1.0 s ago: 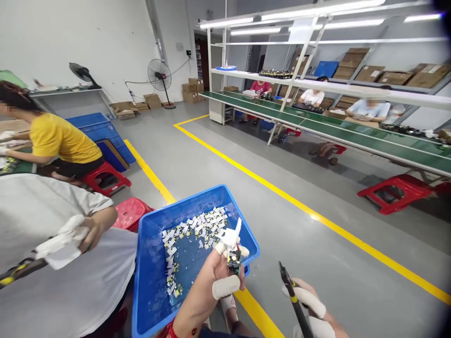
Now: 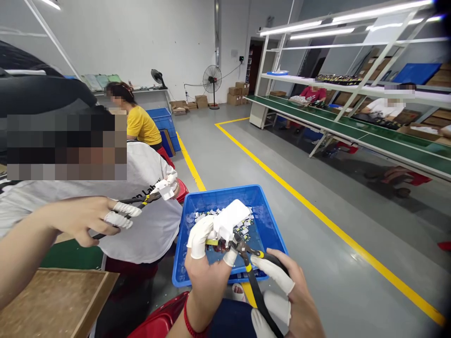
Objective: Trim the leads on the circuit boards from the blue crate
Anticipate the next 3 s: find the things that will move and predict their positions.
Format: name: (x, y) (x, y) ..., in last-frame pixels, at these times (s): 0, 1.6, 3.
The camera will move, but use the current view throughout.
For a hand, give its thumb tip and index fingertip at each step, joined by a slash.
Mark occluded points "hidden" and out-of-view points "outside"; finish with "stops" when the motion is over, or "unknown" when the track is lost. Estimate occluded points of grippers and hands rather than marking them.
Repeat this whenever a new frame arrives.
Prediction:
black and yellow cutting pliers: (251, 263) (244, 256) (296, 239)
circuit board with white plug: (227, 228) (213, 228) (225, 258)
left hand: (230, 237)/(212, 215) (231, 230)/(222, 218) (229, 260)/(220, 223)
right hand: (273, 286)/(254, 261) (253, 294)/(245, 266) (305, 255)/(300, 269)

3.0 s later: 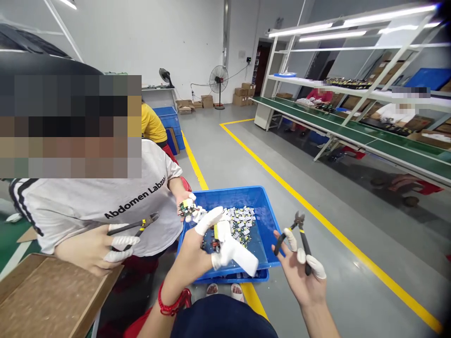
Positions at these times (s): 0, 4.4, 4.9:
green circuit board with white plug and pad: hidden (245, 234) (261, 204)
left hand: (231, 248)/(224, 213) (247, 232)/(244, 233) (255, 205)/(261, 203)

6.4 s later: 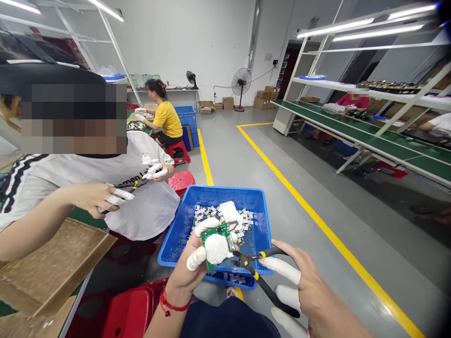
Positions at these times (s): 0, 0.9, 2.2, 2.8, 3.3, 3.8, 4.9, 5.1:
black and yellow cutting pliers: (256, 267) (255, 250) (254, 243) (266, 265) (252, 258) (241, 264) (243, 275) (246, 279)
green circuit board with white plug and pad: (219, 241) (218, 223) (208, 224) (219, 253) (236, 267) (242, 273) (237, 269) (237, 272)
left hand: (204, 249)/(218, 216) (208, 227)/(214, 211) (209, 228)/(210, 223) (216, 250)/(222, 240) (241, 279)/(246, 265) (246, 291)/(245, 257) (246, 279)/(247, 265) (248, 284)/(249, 273)
right hand: (275, 300)/(268, 303) (272, 271)/(264, 266) (256, 257)/(247, 257) (256, 274)/(252, 273) (254, 268)/(246, 267) (251, 280)/(244, 271) (242, 283)/(243, 255) (241, 281)/(241, 261)

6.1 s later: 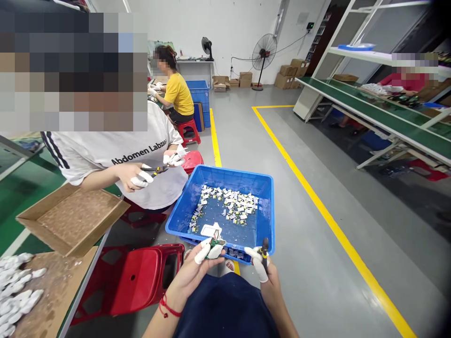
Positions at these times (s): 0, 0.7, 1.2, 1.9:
black and yellow cutting pliers: (264, 253) (242, 255) (254, 251) (257, 258)
green circuit board with white plug and pad: (214, 242) (228, 253) (215, 242) (215, 249)
left hand: (212, 247)/(217, 241) (236, 265)/(237, 255) (212, 240)/(224, 238) (213, 246)/(225, 248)
right hand: (251, 259)/(245, 252) (237, 265)/(237, 272) (253, 252)/(245, 247) (258, 252)/(252, 255)

